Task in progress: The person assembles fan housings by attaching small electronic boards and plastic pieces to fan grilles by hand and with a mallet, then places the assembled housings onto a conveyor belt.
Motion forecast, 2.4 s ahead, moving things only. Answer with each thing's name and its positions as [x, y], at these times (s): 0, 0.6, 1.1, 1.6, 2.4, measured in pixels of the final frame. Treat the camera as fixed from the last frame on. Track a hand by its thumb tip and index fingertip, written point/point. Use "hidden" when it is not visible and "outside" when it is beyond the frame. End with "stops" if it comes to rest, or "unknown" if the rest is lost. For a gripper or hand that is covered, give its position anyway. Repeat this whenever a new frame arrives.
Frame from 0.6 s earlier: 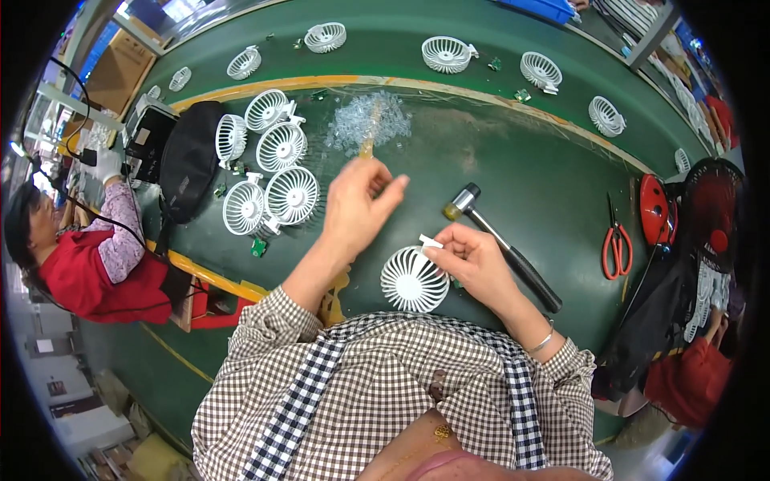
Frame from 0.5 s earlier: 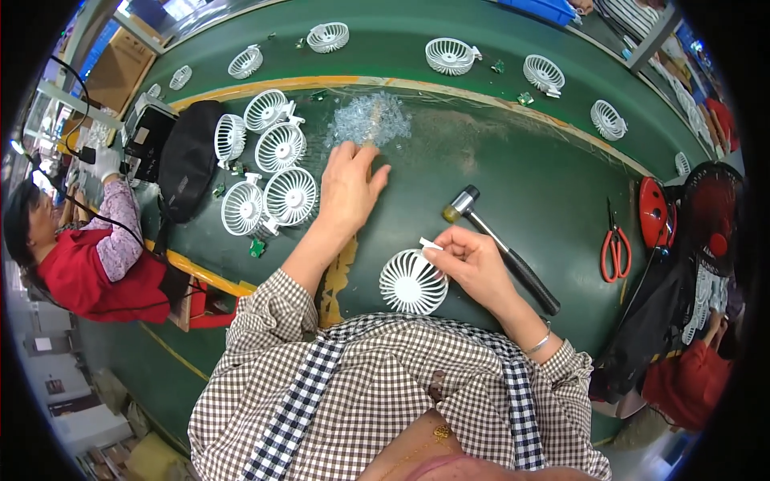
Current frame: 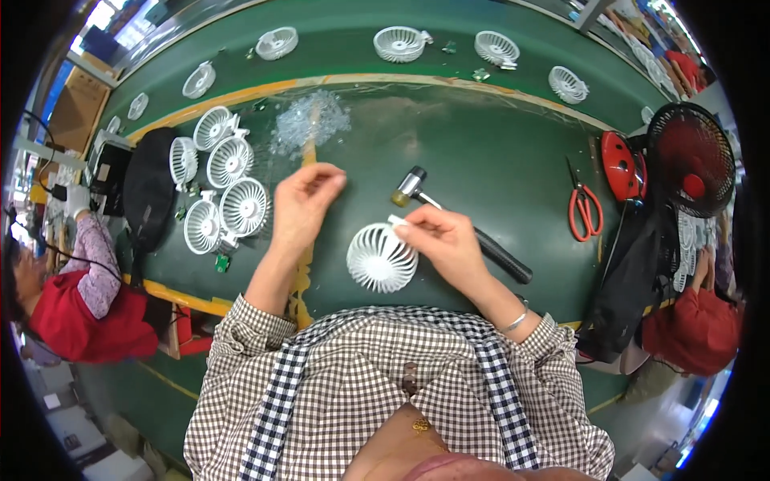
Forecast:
white round fan grille: [383, 256] [384, 265] [389, 264] [419, 266] hidden
small clear plastic piece: [342, 174] [389, 226] hidden hidden hidden
left hand: [338, 180]/[337, 177] [380, 232]/[387, 219] [376, 237]/[381, 227] [395, 229]/[401, 216] [386, 190]/[387, 183]
right hand: [397, 232]/[395, 232] [398, 235]/[397, 232] [395, 235]/[392, 235] [414, 234]/[417, 226] [530, 65]/[518, 42]

